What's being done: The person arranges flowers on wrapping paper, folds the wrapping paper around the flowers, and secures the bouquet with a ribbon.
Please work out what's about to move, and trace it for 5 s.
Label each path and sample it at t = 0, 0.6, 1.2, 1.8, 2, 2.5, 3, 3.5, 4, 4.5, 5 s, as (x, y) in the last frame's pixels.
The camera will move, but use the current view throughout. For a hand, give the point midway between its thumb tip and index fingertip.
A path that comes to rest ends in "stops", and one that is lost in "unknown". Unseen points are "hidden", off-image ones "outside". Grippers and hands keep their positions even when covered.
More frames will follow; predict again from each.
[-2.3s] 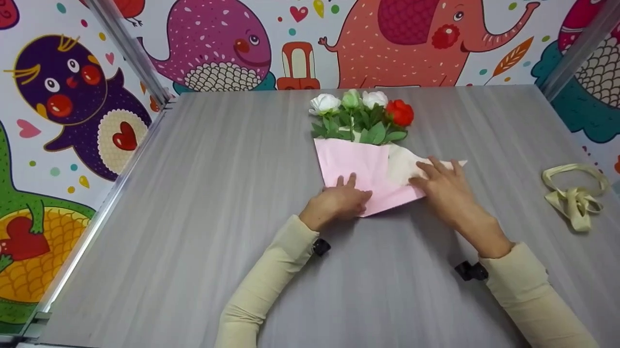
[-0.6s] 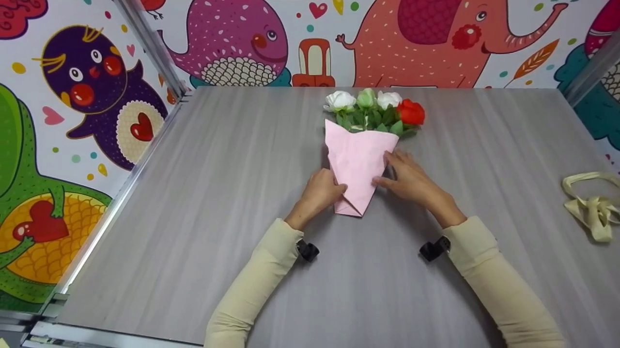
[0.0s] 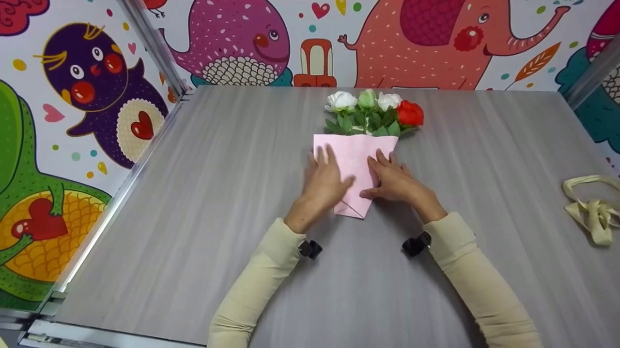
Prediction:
left hand: (336, 165) (360, 193) (359, 197) (358, 200) (356, 201) (354, 197) (358, 197) (358, 198) (359, 198) (357, 178) (348, 176)

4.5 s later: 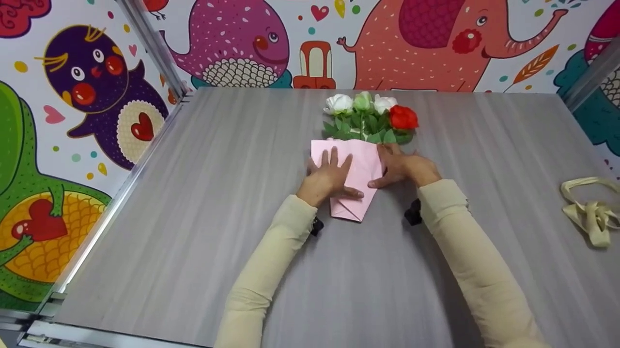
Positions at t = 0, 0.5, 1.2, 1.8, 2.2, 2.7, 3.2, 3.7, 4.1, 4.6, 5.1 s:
left hand: (356, 179) (347, 178) (345, 178) (345, 170) (344, 169) (346, 177) (349, 183) (353, 185) (353, 194) (355, 189) (360, 191)

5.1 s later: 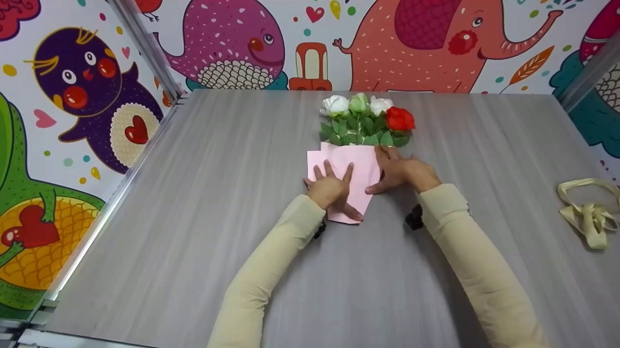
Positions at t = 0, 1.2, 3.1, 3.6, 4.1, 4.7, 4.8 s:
pink wrapping paper: (352, 178) (336, 168) (243, 152) (239, 148) stops
bunch of artificial roses: (364, 119) (346, 113) (246, 105) stops
cream ribbon: (588, 213) (588, 213) hidden hidden hidden (489, 173) (482, 172)
left hand: (356, 194) (339, 184) (250, 168) (244, 167) (253, 166) (304, 166) (310, 169)
right hand: (369, 173) (473, 158) unknown

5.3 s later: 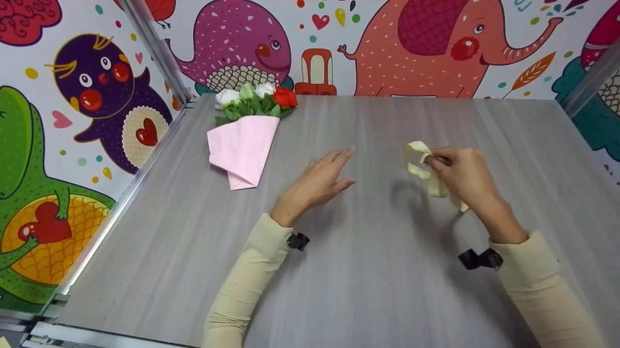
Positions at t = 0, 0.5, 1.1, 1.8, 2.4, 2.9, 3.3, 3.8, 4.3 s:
cream ribbon: (426, 170) (387, 183) (380, 183) (379, 169) (375, 162) (374, 178) (374, 179) (364, 181) (363, 194)
left hand: (353, 170) (371, 171) (370, 182) (366, 173) (363, 169) (369, 184) (355, 188) (299, 188) (258, 201)
right hand: (425, 163) (381, 178) (375, 180) (384, 173) (386, 175) (380, 184) (393, 184) (428, 186) (460, 193)

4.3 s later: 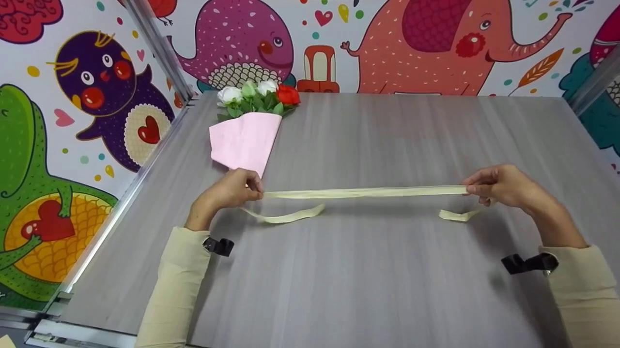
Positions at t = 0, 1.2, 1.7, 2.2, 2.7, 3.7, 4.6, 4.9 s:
cream ribbon: (366, 192) (370, 207) (372, 207) (386, 209) stops
left hand: (260, 199) (191, 194) (186, 203) (201, 182) (221, 177) (246, 169) (252, 150) (247, 155)
right hand: (464, 192) (525, 216) (528, 228) unknown

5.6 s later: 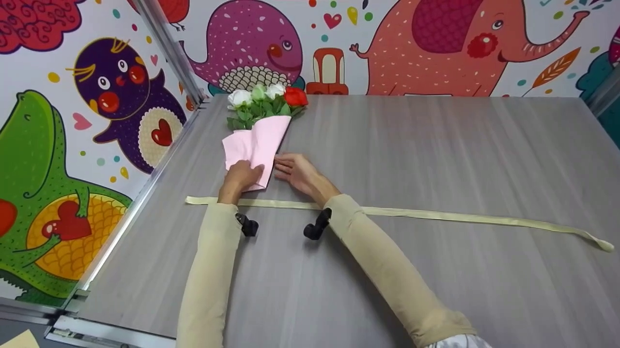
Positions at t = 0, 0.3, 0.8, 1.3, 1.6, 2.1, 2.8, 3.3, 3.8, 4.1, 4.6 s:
pink wrapping paper: (258, 151) (259, 152) (265, 155) (273, 155) (273, 155) (273, 158) (283, 153) (302, 149) (321, 142) (338, 139) (373, 150)
bunch of artificial roses: (264, 104) (264, 107) (264, 109) (265, 111) (264, 110) (265, 110) (272, 81) (295, 57) (332, 48) (350, 45) (388, 51)
left hand: (255, 170) (261, 172) (257, 167) (253, 162) (256, 161) (262, 163) (268, 153) (286, 149) (304, 146) (322, 144) (349, 148)
right hand: (278, 160) (281, 158) (276, 161) (280, 167) (281, 168) (284, 166) (307, 144) (314, 142) (336, 136) (354, 135) (388, 143)

